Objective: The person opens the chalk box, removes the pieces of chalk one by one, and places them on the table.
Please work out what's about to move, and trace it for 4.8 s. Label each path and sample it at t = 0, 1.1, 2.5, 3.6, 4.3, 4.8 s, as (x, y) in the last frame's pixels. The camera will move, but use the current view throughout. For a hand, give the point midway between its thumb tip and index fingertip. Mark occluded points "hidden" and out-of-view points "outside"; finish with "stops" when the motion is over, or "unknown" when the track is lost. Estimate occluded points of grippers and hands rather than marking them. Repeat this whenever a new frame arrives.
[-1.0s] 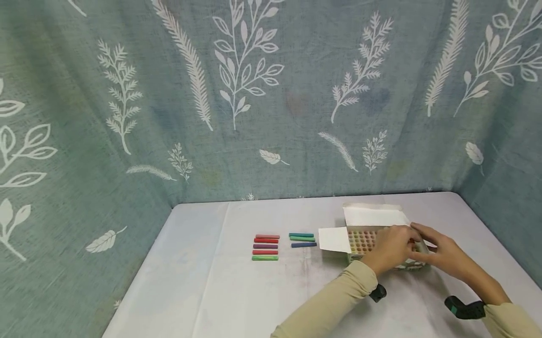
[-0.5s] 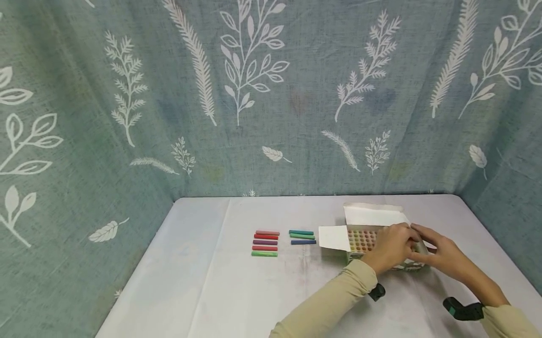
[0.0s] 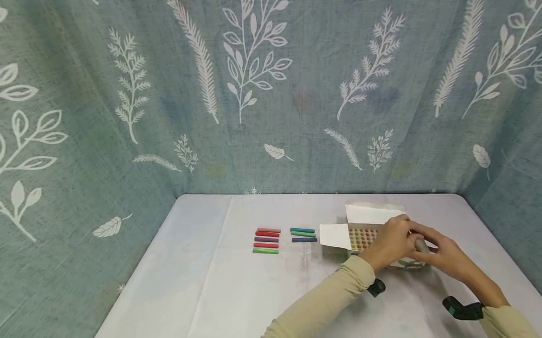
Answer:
red chalk stick: hidden (386, 227) (323, 233) (305, 243) stops
left hand: (410, 233) (369, 224) (303, 233) (288, 241) (288, 245) (287, 234)

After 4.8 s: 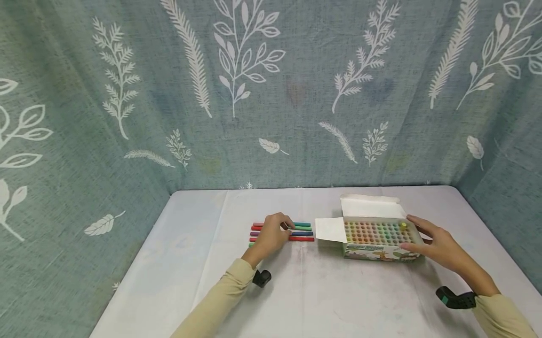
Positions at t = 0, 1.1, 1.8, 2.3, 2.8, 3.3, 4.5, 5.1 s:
left hand: (283, 229) (351, 213) (381, 219) (394, 223) (397, 226) (395, 226) (398, 220) (398, 208)

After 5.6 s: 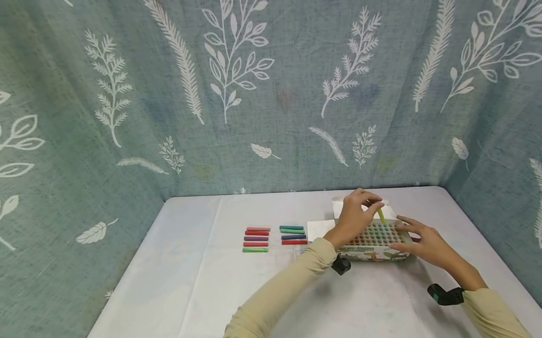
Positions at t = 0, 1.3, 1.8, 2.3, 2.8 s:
yellow chalk stick: (381, 216) (342, 222) (323, 225) (305, 234) (297, 238)
left hand: (372, 203) (322, 215) (302, 221) (285, 230) (277, 236)

